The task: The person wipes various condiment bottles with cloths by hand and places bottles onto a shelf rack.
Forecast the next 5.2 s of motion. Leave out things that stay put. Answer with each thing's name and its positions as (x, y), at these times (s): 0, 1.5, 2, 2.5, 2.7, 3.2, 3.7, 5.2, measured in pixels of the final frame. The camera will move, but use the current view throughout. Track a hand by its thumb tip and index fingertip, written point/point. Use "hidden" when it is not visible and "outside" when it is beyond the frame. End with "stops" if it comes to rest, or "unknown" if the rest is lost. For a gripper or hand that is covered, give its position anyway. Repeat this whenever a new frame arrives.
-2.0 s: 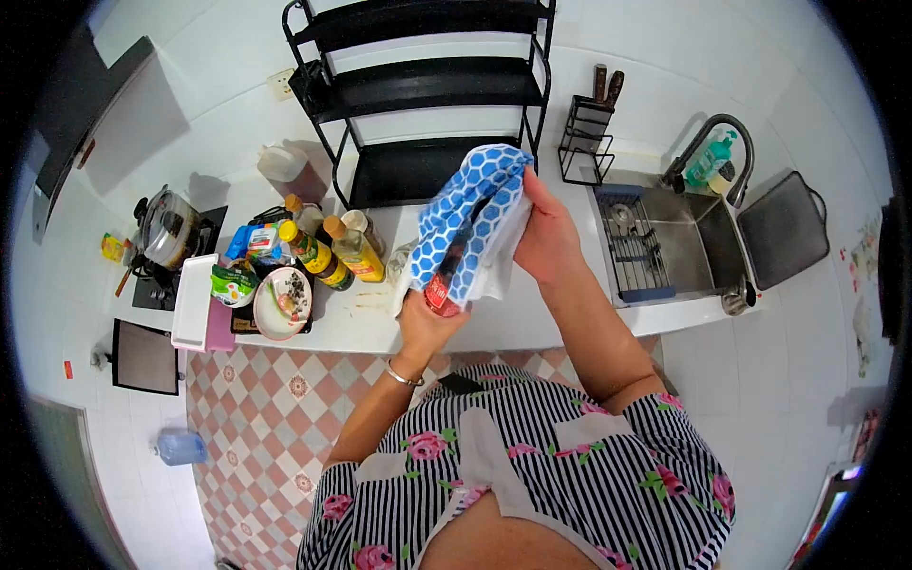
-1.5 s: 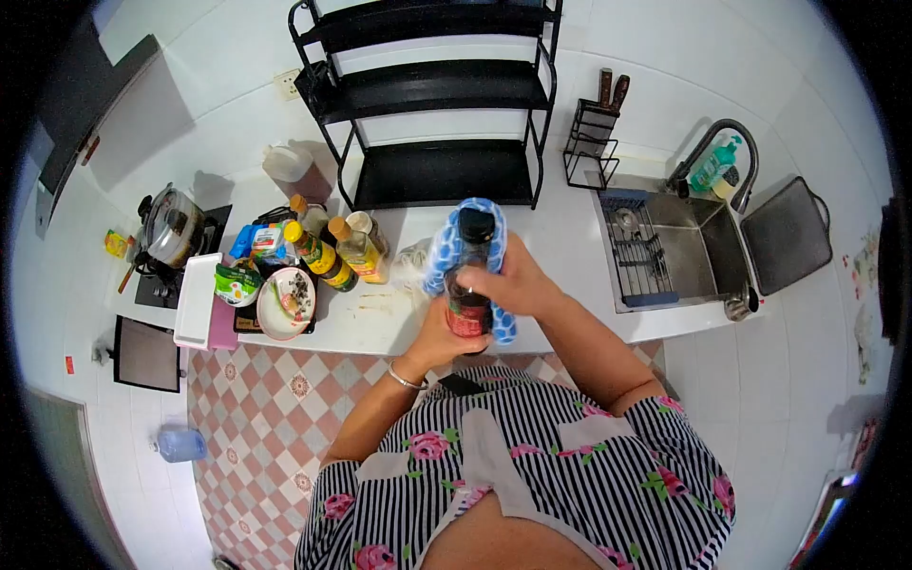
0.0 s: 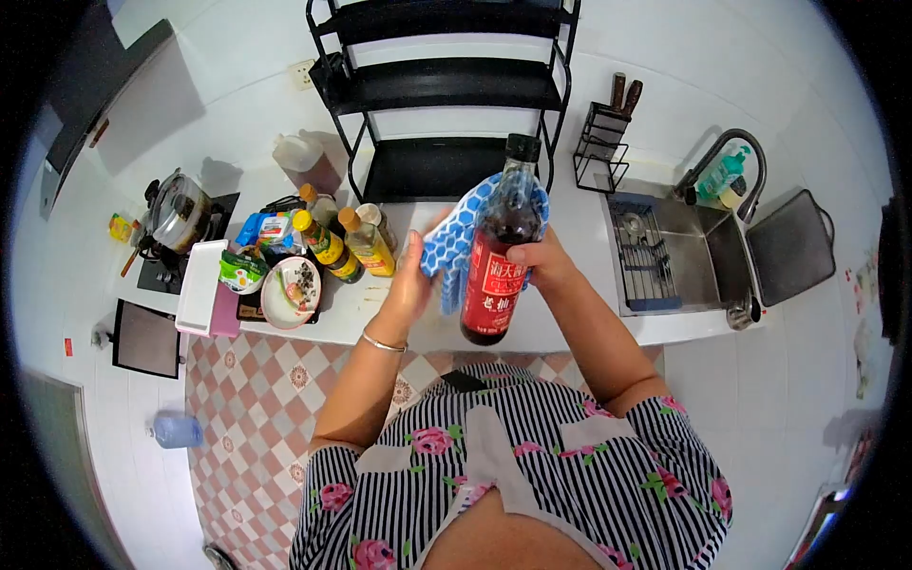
dark soy sauce bottle with red label and black cap: (502, 254) (481, 264) (446, 249) (451, 239) (458, 224) (478, 264) (472, 252) (474, 221)
blue and white honeycomb cloth: (456, 242) (450, 276) (485, 239) (448, 257) (454, 246) (455, 269) (463, 269) (453, 267)
left hand: (413, 229)/(446, 216) (481, 294)/(484, 257) (458, 261)/(460, 221) (474, 287)/(459, 240) (487, 281)/(460, 241) (493, 312)/(479, 260) (479, 308)/(463, 268) (476, 302)/(469, 270)
right hand: (509, 254)/(484, 212) (479, 275)/(456, 213) (522, 206)/(510, 204) (498, 217)/(472, 223) (449, 231)/(479, 196) (460, 230)/(450, 211) (451, 201)/(462, 199) (455, 223)/(475, 169)

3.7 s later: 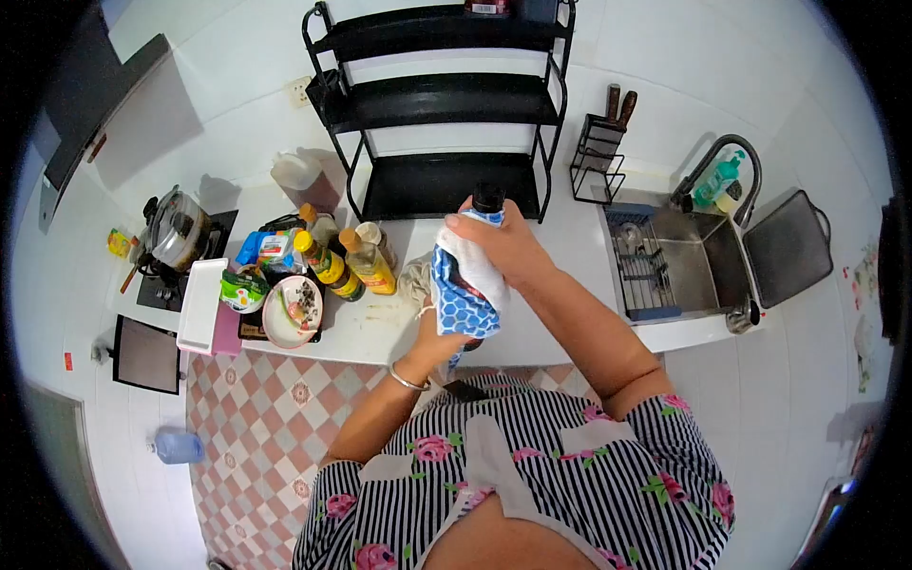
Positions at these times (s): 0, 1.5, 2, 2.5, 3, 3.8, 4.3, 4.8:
dark soy sauce bottle with red label and black cap: (473, 271) (474, 241) (467, 253) (468, 242) (537, 241) (543, 119) outside outside
blue and white honeycomb cloth: (465, 288) (455, 287) (444, 302) (456, 299) (479, 294) (493, 292) (445, 282) (422, 276)
left hand: (481, 325)/(464, 286) (479, 320)/(471, 289) (474, 317)/(487, 303) (490, 314)/(480, 289) (531, 297)/(510, 249) (502, 295)/(492, 275) (450, 284)/(450, 268) (422, 276)/(423, 262)
right hand: (452, 222)/(462, 219) (457, 245)/(475, 190) (464, 286)/(443, 241) (459, 294)/(457, 255) (554, 206)/(532, 186) (556, 26)/(555, 56) outside outside

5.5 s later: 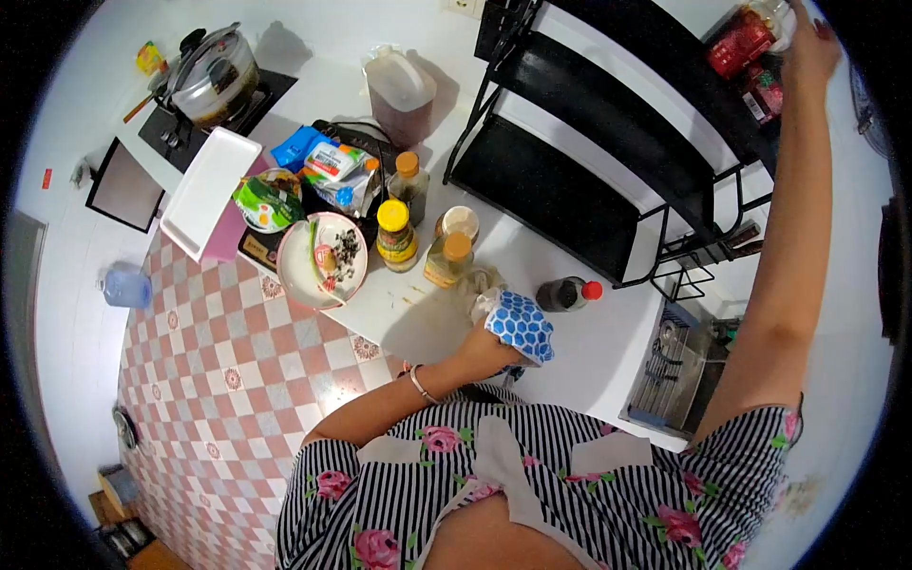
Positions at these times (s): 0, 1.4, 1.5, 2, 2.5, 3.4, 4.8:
dark soy sauce bottle with red label and black cap: (747, 38) hidden hidden hidden hidden (754, 92) (754, 92)
blue and white honeycomb cloth: (519, 325) (559, 364) stops
clear bottle with yellow label and orange cap: (449, 259) (445, 257) (444, 256) (452, 309) (470, 311) (515, 328) (557, 304)
off-white rag: (482, 288) (479, 298) (479, 303) (468, 307) (488, 329) (523, 331) (541, 349)
left hand: (530, 347)/(538, 327) (471, 273)/(423, 246) (468, 269)/(428, 245) (484, 316)/(459, 288) (478, 314)/(458, 290) (505, 354)/(486, 323) (541, 352)/(515, 314)

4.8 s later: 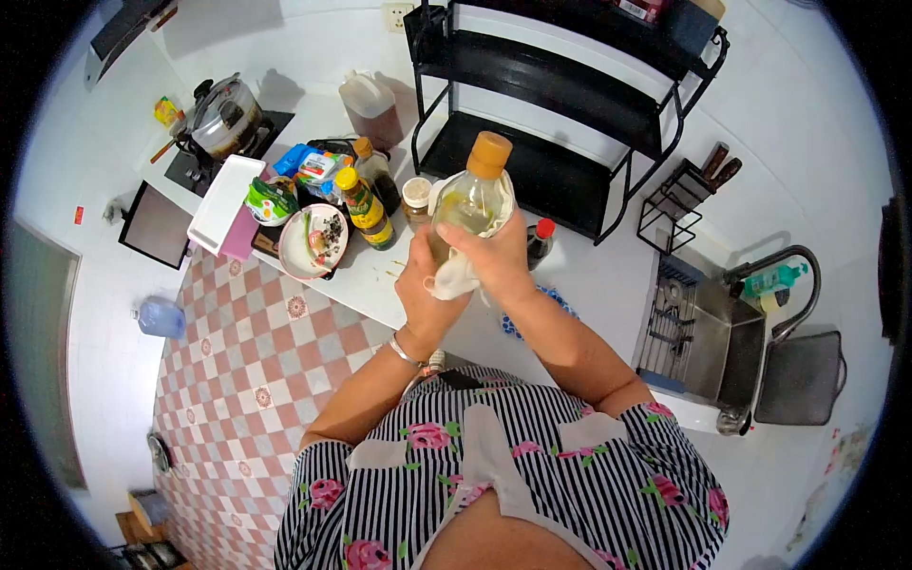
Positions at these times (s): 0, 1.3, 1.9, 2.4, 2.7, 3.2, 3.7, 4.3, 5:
clear bottle with yellow label and orange cap: (467, 211) (480, 253) (483, 246) (447, 218) (441, 224) (433, 227) (417, 221) (426, 212) (450, 234)
off-white rag: (463, 256) (528, 202) (540, 241) (506, 190) (501, 186) (511, 209) (497, 212) (497, 215) (501, 267)
left hand: (474, 269)/(430, 224) (488, 329)/(479, 277) (495, 320)/(486, 277) (423, 261)/(411, 217) (415, 275)/(409, 233) (398, 265)/(389, 220) (388, 262)/(371, 222) (428, 278)/(407, 236) (430, 307)/(457, 259)
right hand: (441, 232)/(462, 190) (489, 255)/(514, 135) (508, 187)/(482, 146) (503, 140)/(514, 139) (503, 147)/(509, 142) (494, 155)/(484, 170) (480, 171)/(494, 134) (464, 177)/(446, 145) (466, 253)/(426, 199)

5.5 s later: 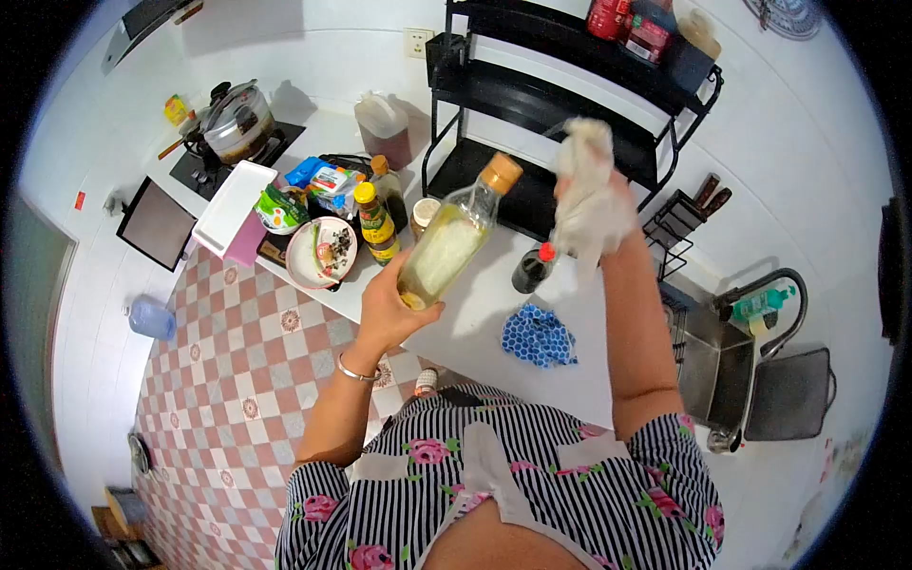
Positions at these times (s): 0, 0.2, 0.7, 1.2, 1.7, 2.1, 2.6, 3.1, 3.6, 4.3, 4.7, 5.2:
blue and white honeycomb cloth: (537, 336) (537, 336) (537, 336) (537, 336) (537, 336) (537, 336) (537, 336) (537, 336) (537, 336) (537, 336) (527, 333) (590, 341)
clear bottle with yellow label and orange cap: (450, 242) (460, 252) (450, 260) (475, 243) (433, 259) (413, 262) (402, 272) (405, 269) (396, 275) (378, 274) (411, 287) (535, 316)
off-white rag: (587, 192) (610, 124) (502, 245) (516, 258) (481, 309) (464, 303) (448, 304) (478, 297) (475, 301) (453, 328) (456, 310) (456, 310)
left hand: (438, 306)/(417, 253) (439, 309)/(420, 258) (431, 335)/(477, 297) (431, 282)/(425, 243) (453, 239)/(452, 231) (430, 258)/(425, 238) (414, 273)/(408, 247) (377, 234)/(387, 227) (335, 238)/(350, 231) (321, 248)/(323, 251) (373, 257)/(372, 254) (538, 288)/(533, 283)
right hand: (593, 156)/(563, 156) (645, 92)/(610, 82) (496, 216)/(456, 197) (480, 273)/(455, 234) (463, 236)/(439, 242) (444, 250)/(431, 269) (442, 253)/(427, 262) (479, 251)/(454, 251) (450, 271)/(436, 276) (441, 313)/(465, 298) (525, 330)/(533, 322) (616, 338)/(605, 349)

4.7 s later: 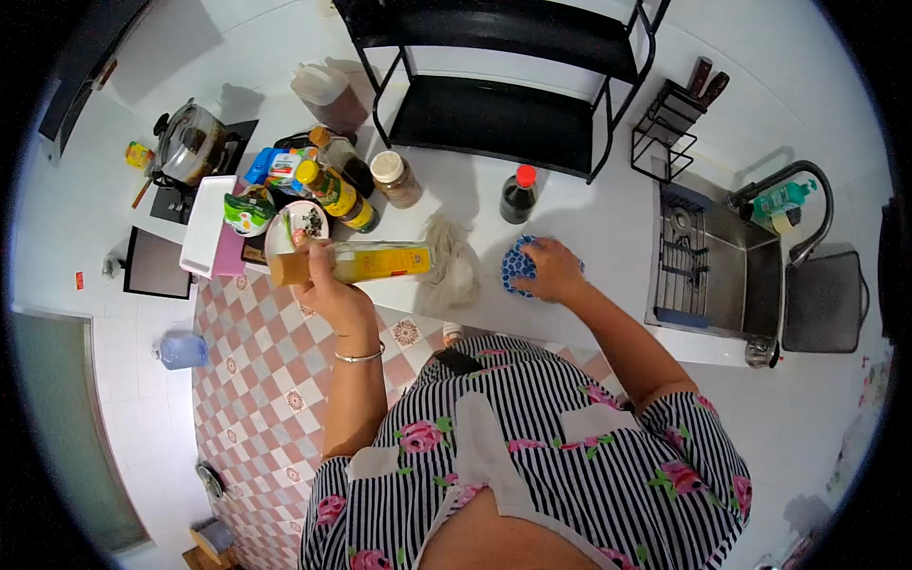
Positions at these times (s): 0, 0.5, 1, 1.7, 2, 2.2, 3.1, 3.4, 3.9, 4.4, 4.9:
blue and white honeycomb cloth: (530, 266) (621, 270) (613, 276) (713, 284) (716, 284) (709, 263) (744, 268) (699, 271) (695, 328) (655, 236) (575, 219)
clear bottle with yellow label and orange cap: (365, 262) (514, 260) (574, 247) (672, 259) (663, 259) (658, 234) (645, 281) (627, 244) (613, 285) (587, 197) (528, 140)
left hand: (313, 245)/(315, 241) (511, 226)/(504, 221) (602, 245)/(597, 230) (622, 293)/(609, 259) (624, 332)/(637, 288) (632, 318)/(633, 269) (584, 320)/(620, 305) (612, 324)/(604, 254) (564, 359)/(615, 314) (594, 261)/(568, 181) (481, 163)/(530, 146)
right hand: (520, 268)/(528, 257) (620, 268)/(609, 281) (557, 301)/(608, 233) (695, 255)/(702, 212) (700, 252)/(693, 207) (703, 224)/(685, 188) (709, 264)/(669, 201) (652, 226)/(656, 181) (658, 298)/(600, 230) (605, 229)/(606, 193) (539, 243)/(555, 190)

